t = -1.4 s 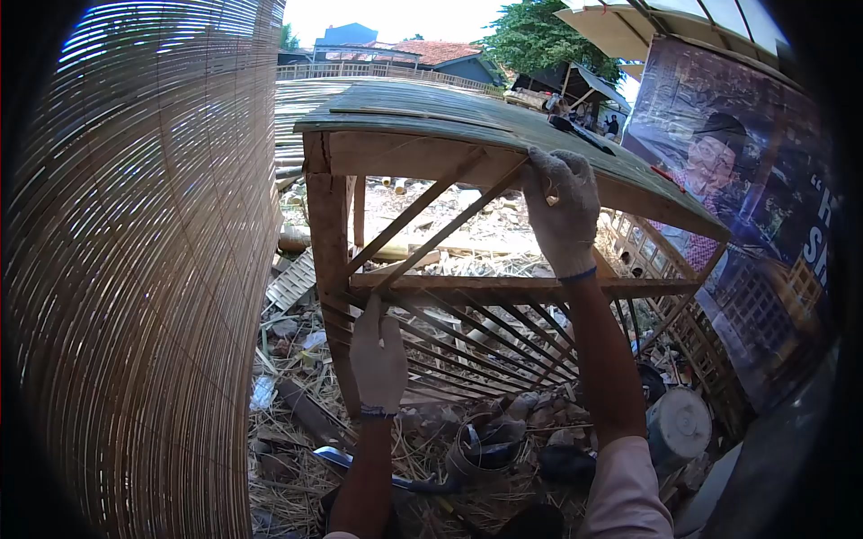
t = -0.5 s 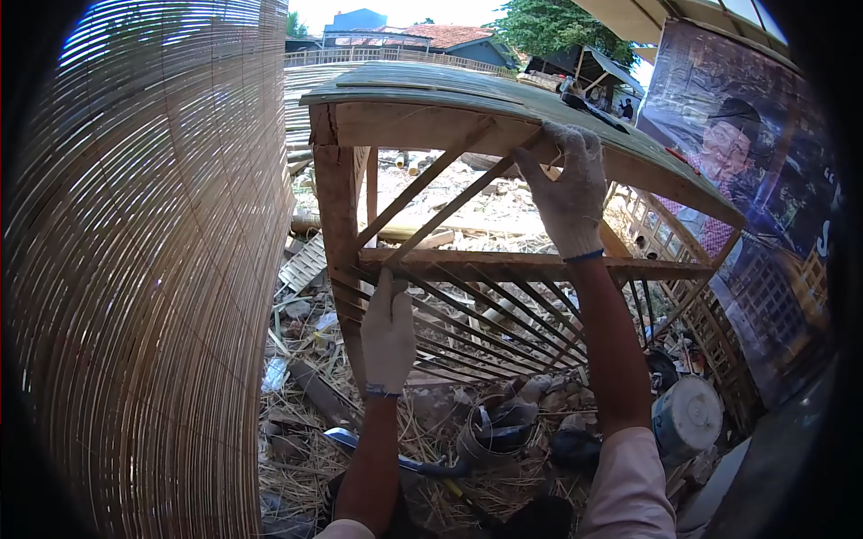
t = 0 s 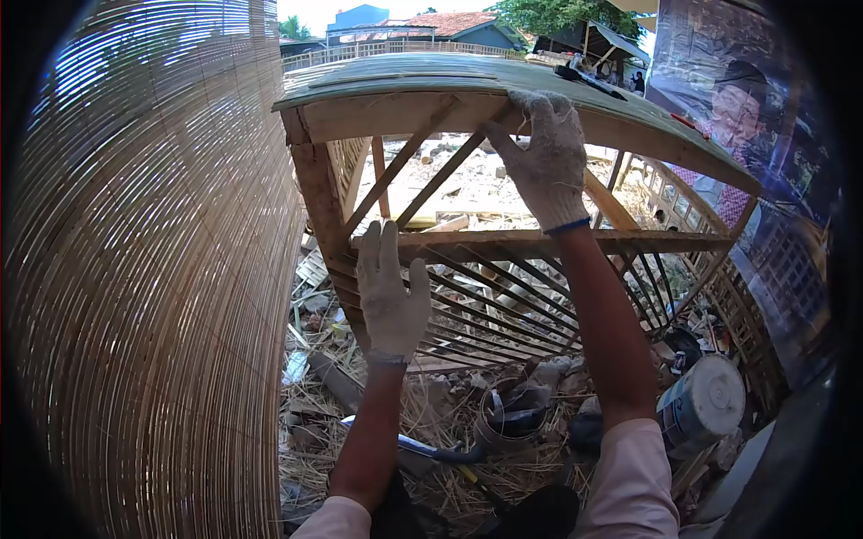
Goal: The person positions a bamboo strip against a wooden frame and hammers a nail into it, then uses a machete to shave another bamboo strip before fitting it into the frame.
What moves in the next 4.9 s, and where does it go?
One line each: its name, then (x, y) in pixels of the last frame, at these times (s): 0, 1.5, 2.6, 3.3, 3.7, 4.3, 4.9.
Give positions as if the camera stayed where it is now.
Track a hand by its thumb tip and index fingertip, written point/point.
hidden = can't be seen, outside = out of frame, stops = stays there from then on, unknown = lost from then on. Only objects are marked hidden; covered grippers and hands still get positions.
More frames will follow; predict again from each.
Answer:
left hand: (416, 263)/(388, 224) (427, 267)/(397, 230) (417, 285)/(390, 256) (386, 281)/(370, 259) (395, 282)/(370, 251) (420, 287)/(397, 258) (418, 284)/(382, 254)
right hand: (486, 127)/(517, 100) (480, 147)/(473, 143) (473, 146)/(473, 147) (475, 145)/(471, 146) (474, 146)/(471, 145) (476, 147)/(468, 154) (462, 158)/(463, 161)

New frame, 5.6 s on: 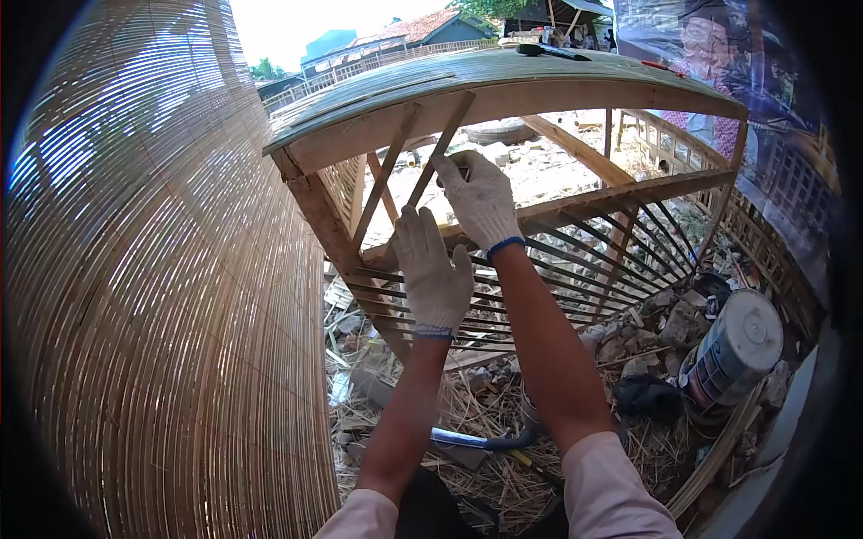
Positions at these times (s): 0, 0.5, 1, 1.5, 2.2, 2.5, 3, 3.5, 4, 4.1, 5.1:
thin bamboo strip: (433, 163) (418, 179) (427, 172) (424, 183) (418, 191) (421, 180) (418, 188) (418, 178) (414, 177) (413, 177) (419, 160)
left hand: (457, 248)/(420, 210) (441, 253)/(420, 213) (457, 236)/(413, 201) (456, 233)/(415, 198) (455, 237)/(409, 197) (456, 235)/(412, 197) stops
right hand: (439, 159)/(449, 172) (547, 235)/(535, 239) (624, 323)/(621, 332) (651, 389)/(653, 389) (638, 389)/(641, 388) (632, 396)/(635, 391) (657, 400)/(654, 400) (658, 391)/(655, 390) (654, 389)/(653, 393) (640, 367)/(640, 372) (626, 382)/(624, 384)

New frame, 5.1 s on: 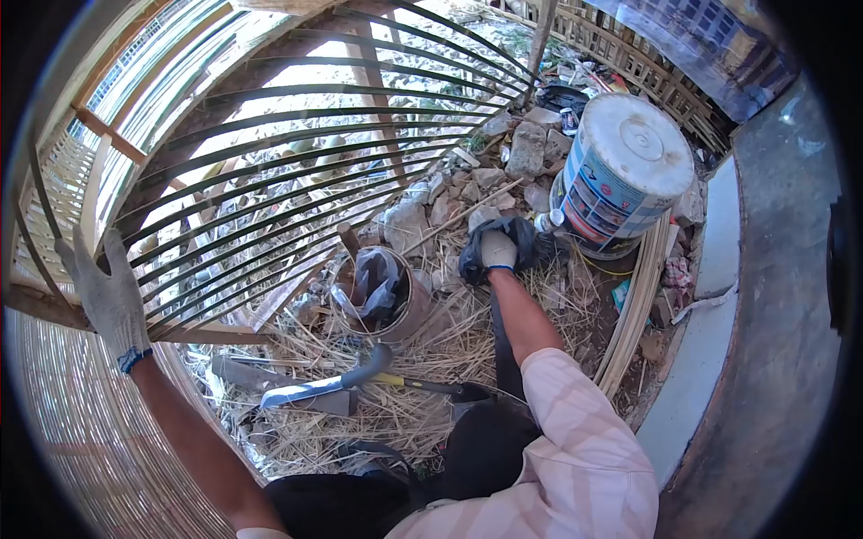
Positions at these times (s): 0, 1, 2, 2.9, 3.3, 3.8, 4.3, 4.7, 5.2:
thin bamboo strip: (43, 195) (51, 208) (36, 236) (26, 223) (36, 268) (42, 266) (47, 264) (52, 263) (54, 258)
yellow-handled claw hammer: (406, 383) (406, 383) (406, 383) (406, 383) (406, 383) (406, 383) (405, 380) (419, 380) (474, 373)
black plastic bag: (499, 249) (461, 259) stops
left hand: (109, 232)/(71, 228) (106, 223)/(56, 242) unknown
right hand: (481, 240)/(481, 242) (174, 201)/(169, 191) (32, 205)/(37, 184) unknown

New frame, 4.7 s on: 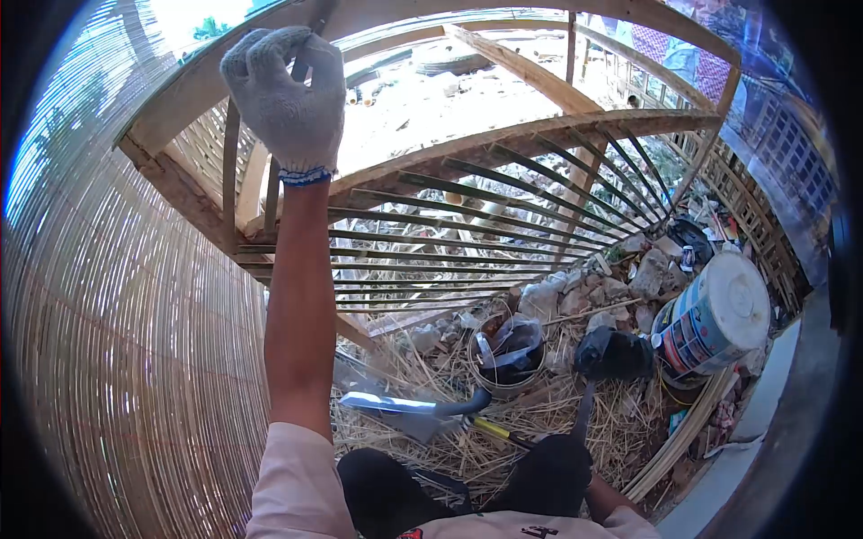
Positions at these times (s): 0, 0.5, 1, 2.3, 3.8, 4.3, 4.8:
thin bamboo strip: (274, 182) (273, 177) (267, 163) stops
yellow-handled claw hammer: (508, 435) (545, 446) (592, 424) (398, 60) (423, 44) (399, 49) (413, 61)
left hand: (315, 36)/(306, 33) (315, 38)/(300, 39) (315, 44)/(301, 44) (317, 52)/(303, 48) (318, 50)/(304, 51) (318, 48)/(304, 48) (311, 43)/(296, 40)
right hand: (537, 447)/(541, 441) (573, 458)/(576, 451) (591, 429)/(590, 427) (361, 62)/(344, 26) (364, 42)/(355, 5) (357, 43)/(366, 33) (363, 51)/(376, 47)

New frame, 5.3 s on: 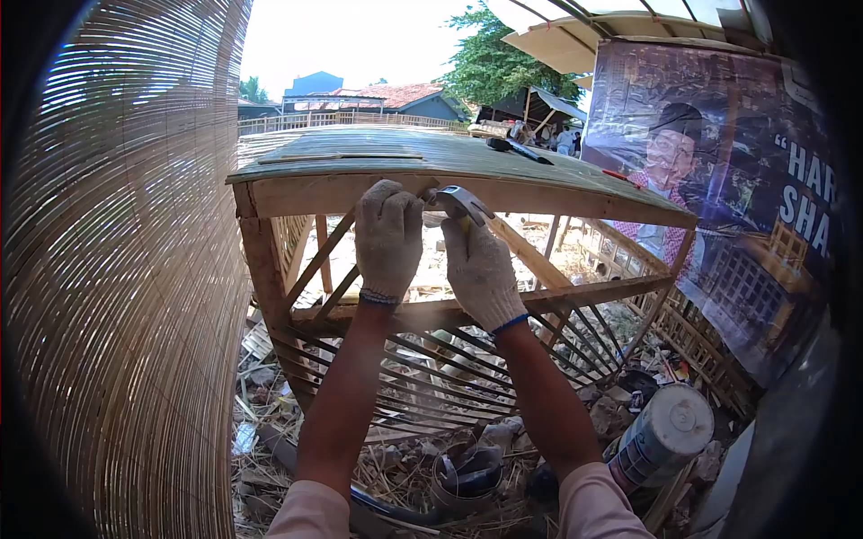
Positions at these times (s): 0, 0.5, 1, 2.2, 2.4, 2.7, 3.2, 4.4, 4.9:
yellow-handled claw hammer: (465, 234) (465, 233) (461, 223) (508, 252) (496, 305) (531, 295) (506, 296) (482, 280) (462, 255)
right hand: (448, 225)/(454, 220) (447, 225)/(454, 212) (434, 198)/(430, 207) (496, 262)/(492, 225) (488, 314)/(488, 294) (517, 305)/(508, 302) (498, 312)/(490, 310) (481, 294)/(474, 279) (452, 267)/(460, 245)

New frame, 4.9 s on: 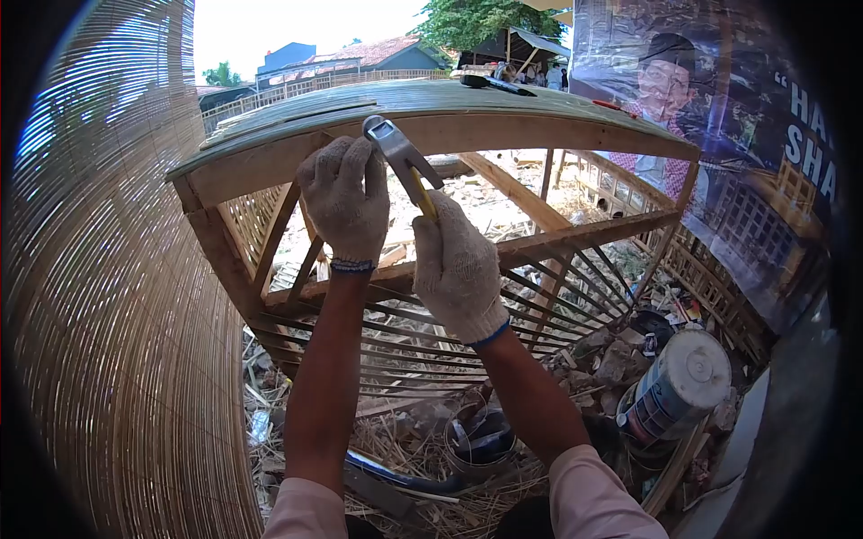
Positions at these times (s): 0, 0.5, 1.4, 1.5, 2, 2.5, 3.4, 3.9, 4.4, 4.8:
yellow-handled claw hammer: (427, 209) (442, 214) (434, 209) (445, 210) (464, 206) (445, 211) (456, 202) (482, 246) (445, 199) (487, 241)
left hand: (374, 153)/(370, 143) (375, 151)/(374, 142) (375, 151)/(373, 142) (376, 149)/(372, 139) (377, 148)/(375, 140) (373, 151)/(374, 133) (369, 151)/(369, 136) (347, 163)/(347, 133) stops
right hand: (417, 225)/(424, 198) (436, 229)/(440, 203) (427, 224)/(432, 206) (436, 224)/(440, 208) (456, 224)/(454, 219) (431, 225)/(436, 213) (436, 213)/(451, 209) (436, 223)/(450, 207) (429, 219)/(447, 221) (439, 227)/(454, 224)

